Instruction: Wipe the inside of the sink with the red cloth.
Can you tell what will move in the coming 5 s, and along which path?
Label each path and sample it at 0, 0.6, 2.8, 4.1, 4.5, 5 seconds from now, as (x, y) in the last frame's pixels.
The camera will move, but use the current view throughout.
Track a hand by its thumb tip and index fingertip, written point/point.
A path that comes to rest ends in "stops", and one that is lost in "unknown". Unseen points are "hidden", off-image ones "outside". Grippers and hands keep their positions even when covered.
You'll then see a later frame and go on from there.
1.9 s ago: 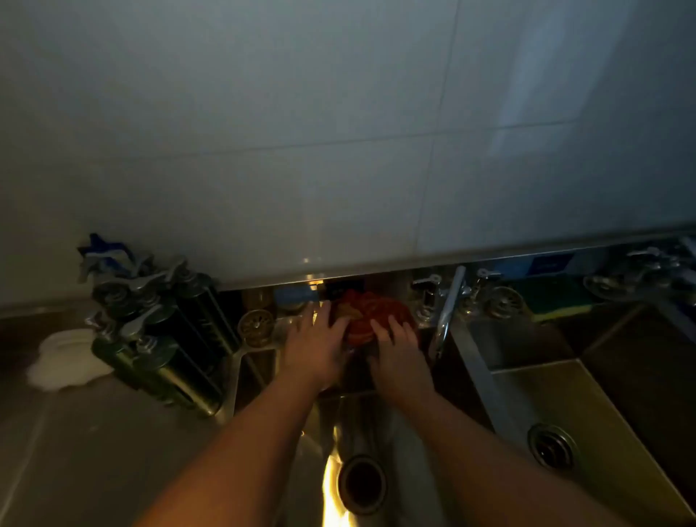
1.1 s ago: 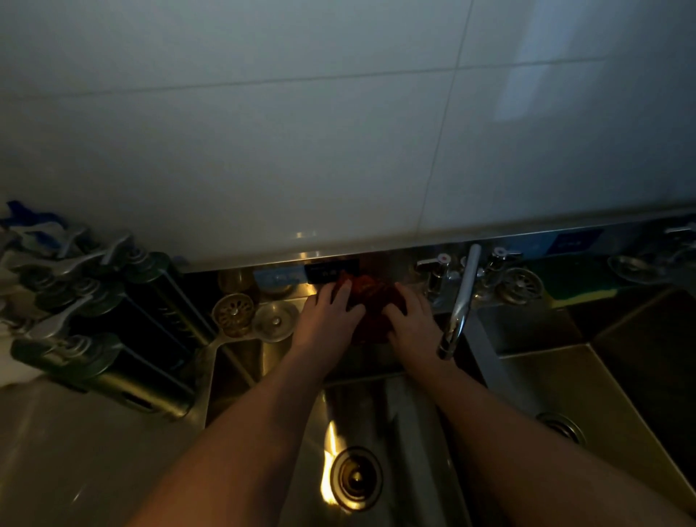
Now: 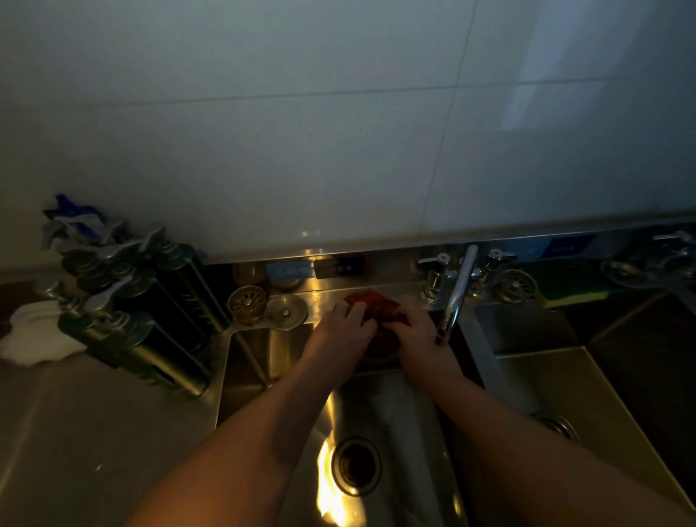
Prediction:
red cloth: (375, 315) (347, 359) (332, 409) (328, 421) stops
left hand: (358, 346)/(369, 321) (331, 391)/(343, 376) (323, 433)/(320, 400) (324, 469)/(330, 429) (327, 442)/(322, 411) (323, 459)/(325, 421)
right hand: (385, 334)/(379, 325) (351, 385)/(349, 376) (342, 428)/(334, 403) (344, 439)/(333, 413) (339, 428)/(335, 400) (336, 440)/(334, 412)

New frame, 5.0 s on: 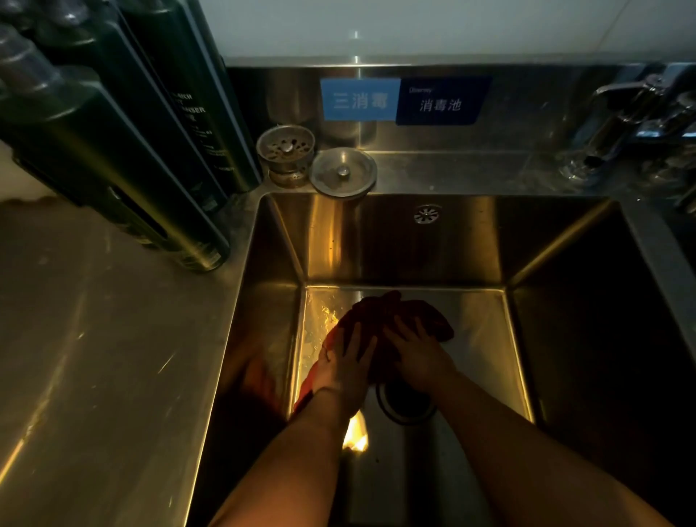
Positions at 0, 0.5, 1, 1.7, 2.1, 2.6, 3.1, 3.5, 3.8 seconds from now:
red cloth: (380, 334) (395, 326) (439, 328) (467, 348) (466, 351) (466, 345) (402, 319) (347, 309) (346, 315)
left hand: (367, 376)/(374, 335) (377, 360)/(385, 324) (413, 378)/(427, 342) (486, 372)/(475, 343) (452, 390)/(455, 376) (452, 389)/(453, 381) (386, 336)/(385, 317) (323, 330)/(320, 301) (332, 349)/(318, 317)
right hand: (384, 358)/(383, 327) (400, 344)/(401, 318) (445, 341)/(445, 318) (479, 375)/(470, 351) (481, 368)/(471, 344) (474, 374)/(465, 345) (397, 338)/(392, 310) (343, 336)/(332, 309) (338, 351)/(326, 327)

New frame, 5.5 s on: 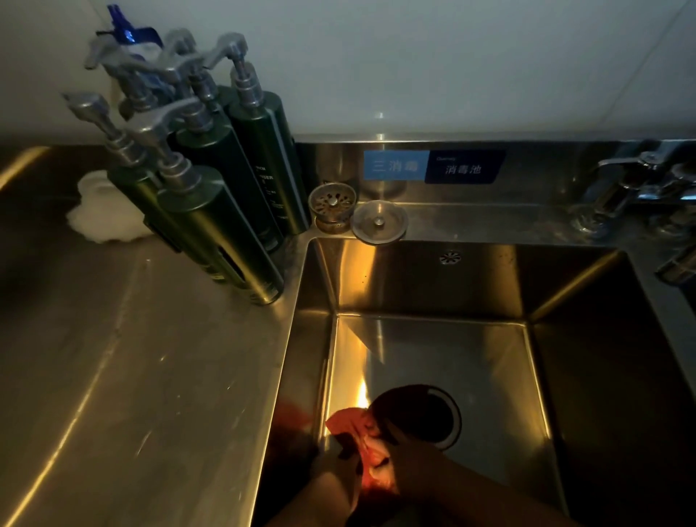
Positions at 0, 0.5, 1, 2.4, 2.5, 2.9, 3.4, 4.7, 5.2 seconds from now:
red cloth: hidden hidden (516, 440) (510, 446) (509, 443) (508, 450) (507, 446) (414, 431) (412, 417)

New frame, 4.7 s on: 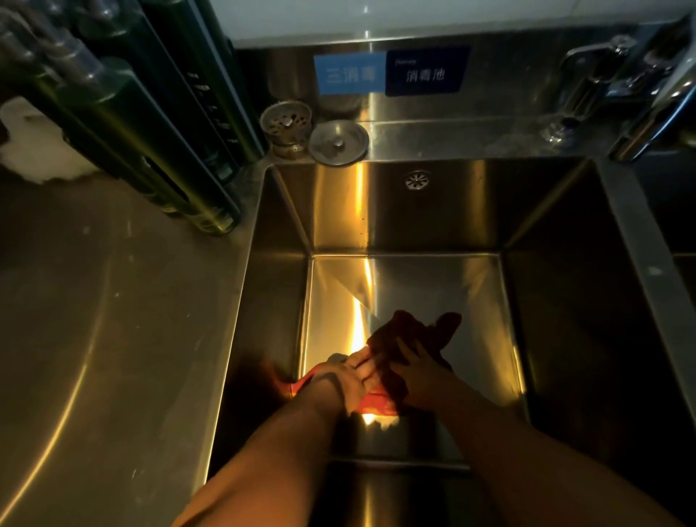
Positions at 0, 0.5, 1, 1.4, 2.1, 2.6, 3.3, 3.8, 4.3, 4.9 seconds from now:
red cloth: (389, 359) (385, 345) (366, 296) (392, 298) (378, 293) (442, 295) (471, 352) (466, 321) (450, 303) (388, 285)
left hand: (359, 401)/(382, 370) (376, 372)/(383, 332) (367, 352)/(358, 300) unknown
right hand: (397, 396)/(387, 362) (385, 356)/(384, 321) (377, 307)/(372, 281) (405, 304)/(396, 280) (385, 299)/(377, 282) (455, 297)/(450, 274) (485, 391)/(477, 353) (466, 340)/(463, 313) (441, 318)/(449, 297) (382, 302)/(383, 280)

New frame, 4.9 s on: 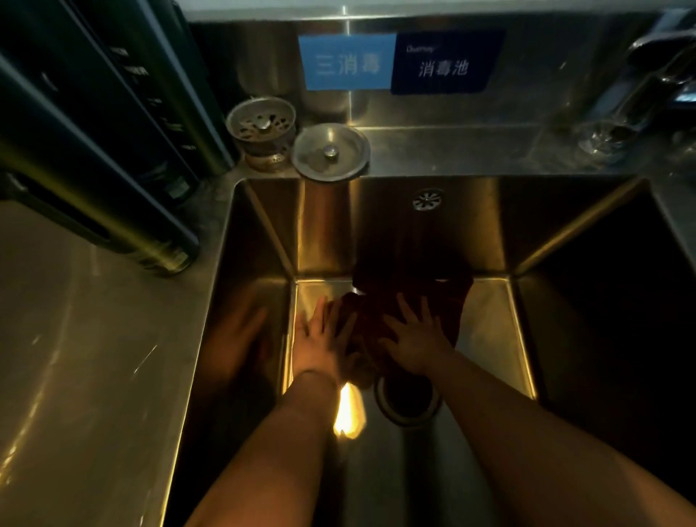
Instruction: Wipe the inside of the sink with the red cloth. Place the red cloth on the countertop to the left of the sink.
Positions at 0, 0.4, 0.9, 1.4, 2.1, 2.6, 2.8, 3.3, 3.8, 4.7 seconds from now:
red cloth: (386, 317) (395, 326) (388, 328) (411, 334) (404, 332) (395, 352) (378, 370) (364, 387) hidden outside
left hand: (361, 349)/(354, 308) (381, 355)/(369, 315) (374, 352)/(361, 310) (392, 362)/(380, 323) (388, 360)/(383, 322) (369, 355)/(369, 336) (374, 350)/(380, 333) (362, 344)/(369, 314) (267, 368)/(299, 293) outside
right hand: (380, 337)/(379, 309) (403, 339)/(405, 308) (396, 336)/(391, 307) (412, 352)/(414, 323) (408, 354)/(402, 326) (397, 353)/(387, 343) (388, 342)/(373, 330) (394, 331)/(366, 309) (321, 339)/(299, 293) outside

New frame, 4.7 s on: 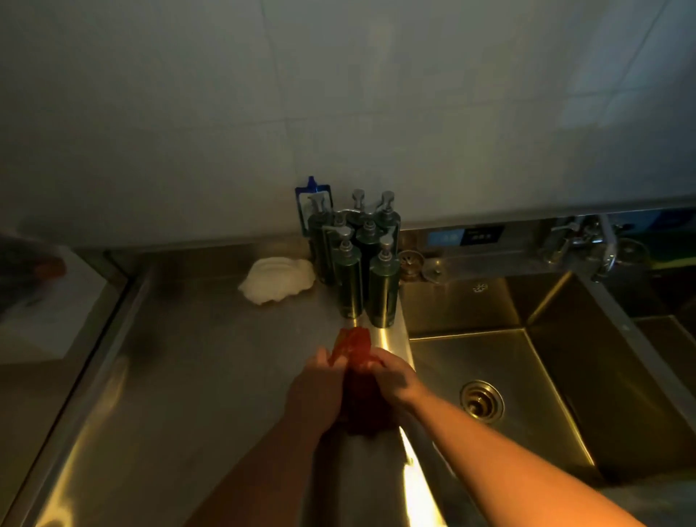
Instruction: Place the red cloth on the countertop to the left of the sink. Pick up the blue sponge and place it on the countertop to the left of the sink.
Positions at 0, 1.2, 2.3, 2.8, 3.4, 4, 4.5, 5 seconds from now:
red cloth: (359, 380) (377, 387) stops
blue sponge: hidden outside outside outside outside (691, 307) (559, 378) (425, 364)
left hand: (344, 371)/(347, 357) (677, 365)/(648, 349) outside outside outside (691, 346)/(648, 323) (551, 425)/(509, 407) (401, 396)/(372, 390)
right hand: (370, 366)/(362, 358) (695, 376)/(690, 357) outside outside outside outside/(690, 292) (573, 415)/(548, 361) (435, 396)/(414, 347)

